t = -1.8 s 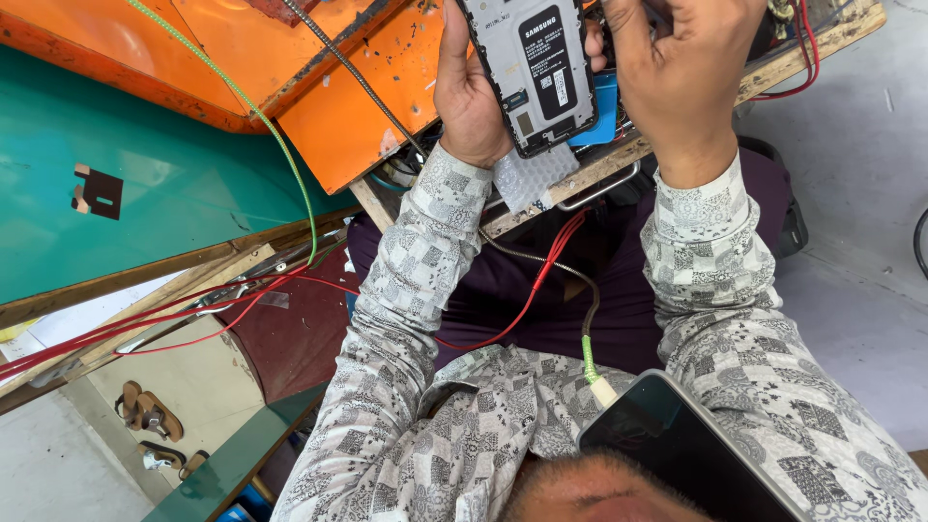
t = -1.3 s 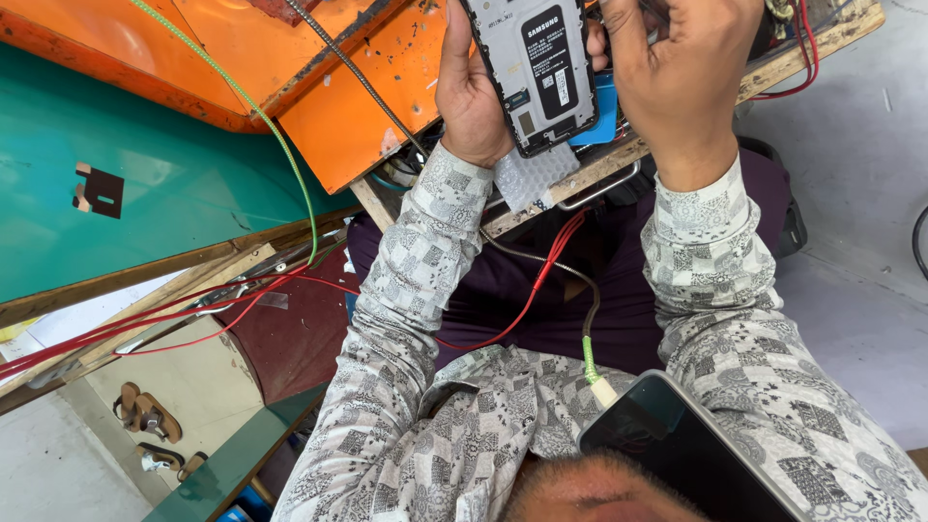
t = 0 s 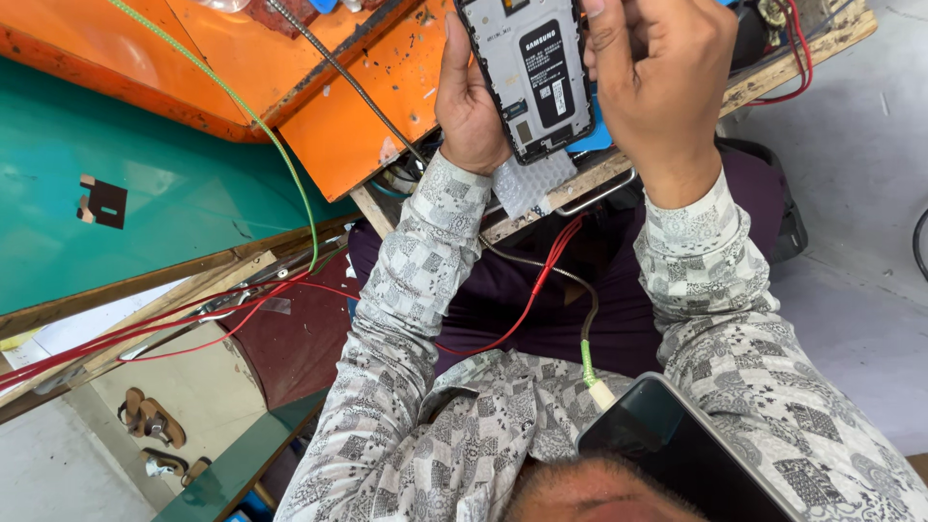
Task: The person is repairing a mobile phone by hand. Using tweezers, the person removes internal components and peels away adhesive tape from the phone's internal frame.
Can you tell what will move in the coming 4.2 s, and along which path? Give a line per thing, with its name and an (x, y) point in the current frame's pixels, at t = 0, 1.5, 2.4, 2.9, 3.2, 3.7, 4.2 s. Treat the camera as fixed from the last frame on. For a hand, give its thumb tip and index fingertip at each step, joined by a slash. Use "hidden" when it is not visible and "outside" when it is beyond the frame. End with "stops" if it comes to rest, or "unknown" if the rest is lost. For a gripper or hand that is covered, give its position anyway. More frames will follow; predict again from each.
right hand: (597, 5)/(598, 20) (577, 5)/(611, 24) (581, 1)/(627, 37) (585, 5)/(629, 54) (588, 1)/(614, 41) (579, 1)/(629, 53) (582, 3)/(621, 38)

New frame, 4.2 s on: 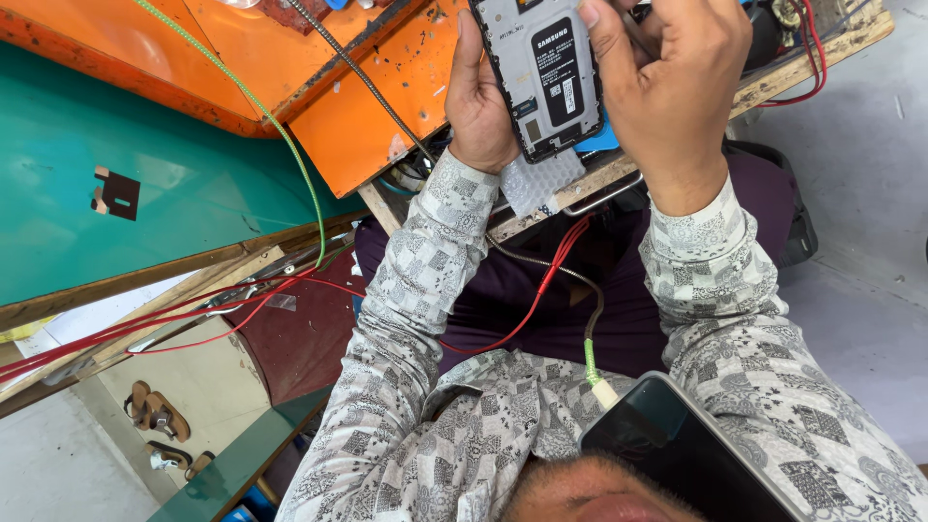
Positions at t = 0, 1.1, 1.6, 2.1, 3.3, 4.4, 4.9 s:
metal tweezers: (632, 25) hidden hidden hidden (636, 32) (622, 27) (606, 30)
right hand: (592, 3)/(630, 38) (599, 13)/(613, 30) (601, 6)/(603, 36) outside/(631, 43) outside/(618, 27) (583, 11)/(604, 5) (575, 20)/(605, 6)

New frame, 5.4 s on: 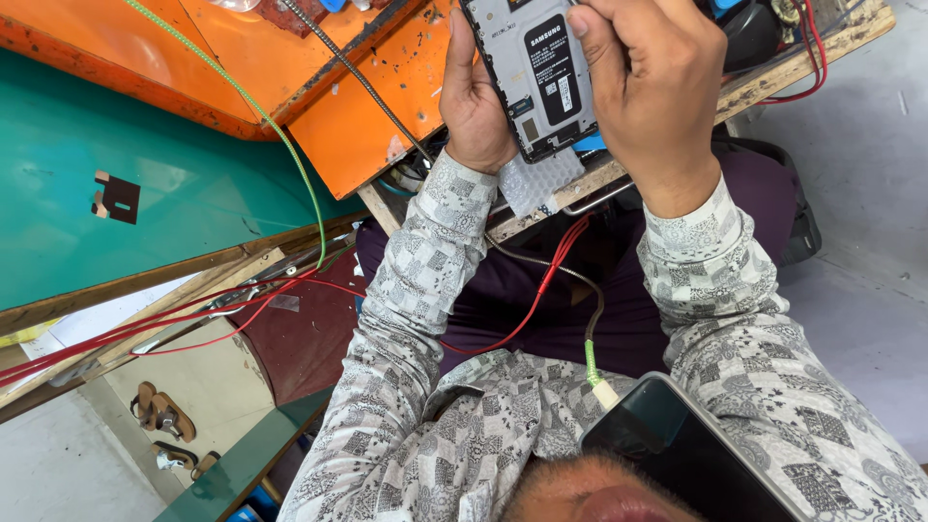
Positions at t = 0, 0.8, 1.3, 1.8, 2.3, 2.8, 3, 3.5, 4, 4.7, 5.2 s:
right hand: (586, 14)/(585, 14) (583, 14)/(588, 23) outside (574, 21)/(585, 2) (580, 15)/(592, 5) (564, 12)/(597, 13) (583, 2)/(588, 11) (592, 17)/(599, 21) (578, 30)/(591, 20) (581, 6)/(590, 11) (583, 19)/(592, 21)

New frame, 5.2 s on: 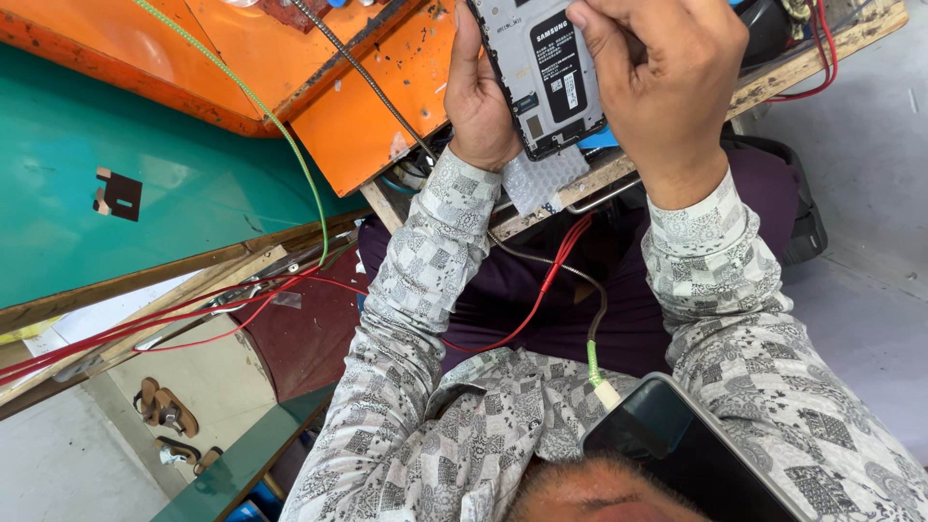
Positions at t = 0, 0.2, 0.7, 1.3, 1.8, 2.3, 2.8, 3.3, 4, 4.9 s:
opened Samsung phone with exposed frame: (538, 57) (539, 56) (539, 58) (536, 59) (535, 58) (533, 59) (537, 56) (528, 56) (510, 41) (519, 60)
metal tweezers: hidden hidden hidden hidden (597, 25) (593, 151) (588, 296) (659, 391) (803, 345) hidden
left hand: (459, 29)/(531, 8) (466, 30)/(517, 5) (461, 27)/(529, 4) (459, 28)/(527, 13) (457, 31)/(526, 9) (458, 28)/(525, 0) (450, 28)/(571, 12) (426, 11)/(566, 11) outside (427, 29)/(553, 10)
right hand: (587, 10)/(596, 13) (582, 4)/(594, 6) (588, 1)/(600, 10) (585, 9)/(600, 11) (570, 20)/(582, 2) (571, 26)/outside (580, 241)/(595, 234) (610, 400)/(646, 409) (723, 460)/(718, 481) outside/(926, 17)

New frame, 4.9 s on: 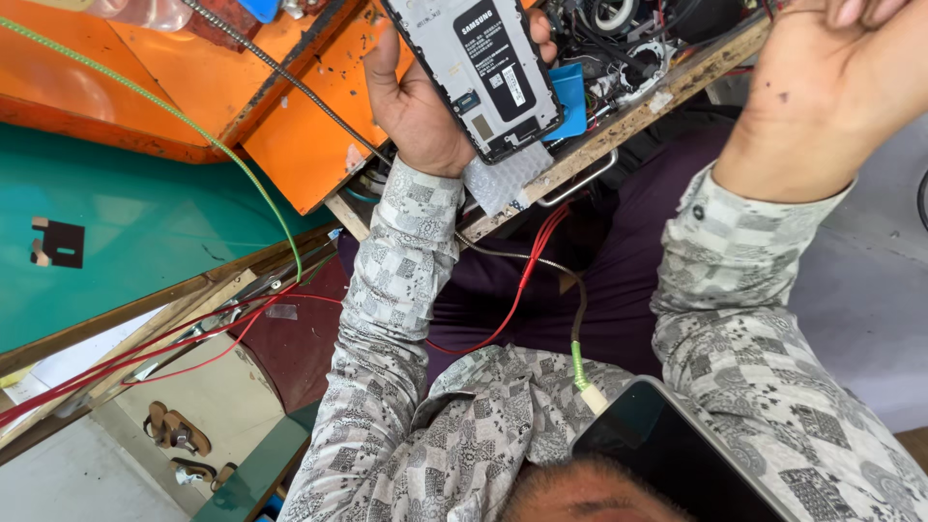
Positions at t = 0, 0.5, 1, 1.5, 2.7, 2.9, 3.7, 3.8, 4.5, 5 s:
opened Samsung phone with exposed frame: (470, 59) (446, 37) (458, 38) (466, 36) (460, 32) (457, 30) (467, 37) (477, 32) (479, 36) (501, 33)
left hand: (371, 38)/(498, 4) (362, 34)/(441, 2) (407, 47)/(387, 7) (422, 49)/(394, 19) (425, 53)/(386, 16) (428, 51)/(392, 11) (384, 43)/(497, 11) (402, 47)/(507, 19) (417, 58)/(488, 23) (485, 77)/(451, 35)
right hand: outside outside/(600, 29) (467, 62)/(458, 47) (464, 57)/(456, 38) (472, 78)/(434, 40) (455, 77)/(434, 43) (475, 78)/(439, 42) (480, 74)/(447, 34) (486, 73)/(454, 31) (495, 47)/(473, 6)

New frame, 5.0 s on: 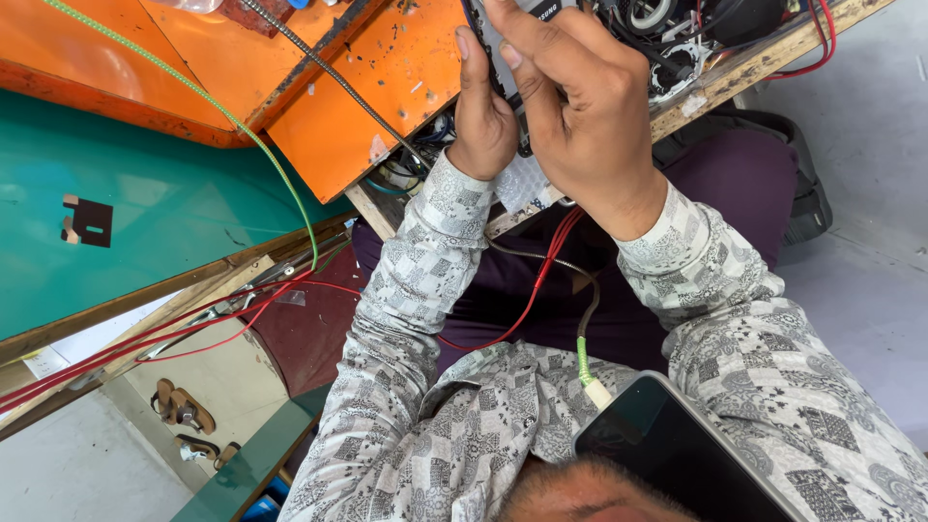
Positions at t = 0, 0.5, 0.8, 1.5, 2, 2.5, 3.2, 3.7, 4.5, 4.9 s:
opened Samsung phone with exposed frame: (522, 29) (524, 26) (522, 32) (516, 36) (516, 40) (511, 43) (525, 47) stops
metal tweezers: hidden (498, 26) (498, 24) (524, 43) (514, 15) (533, 29) (536, 14) (538, 3) (566, 34) (556, 30)
left hand: (503, 73)/(472, 29) (465, 48)/(533, 87) (484, 78)/(466, 31) (483, 74)/(461, 36) (476, 78)/(464, 34) (482, 68)/(459, 30) (478, 77)/(482, 36) (477, 91)/(476, 37) (477, 72)/(470, 33) (479, 70)/(463, 29)
right hand: (517, 43)/(498, 0) (519, 49)/(496, 8) (510, 51)/(517, 26) (508, 59)/(534, 25) (522, 26)/(534, 3) (518, 27)/outside (565, 30)/(566, 14) (558, 16)/outside (530, 30)/(556, 12) (518, 38)/(558, 9)

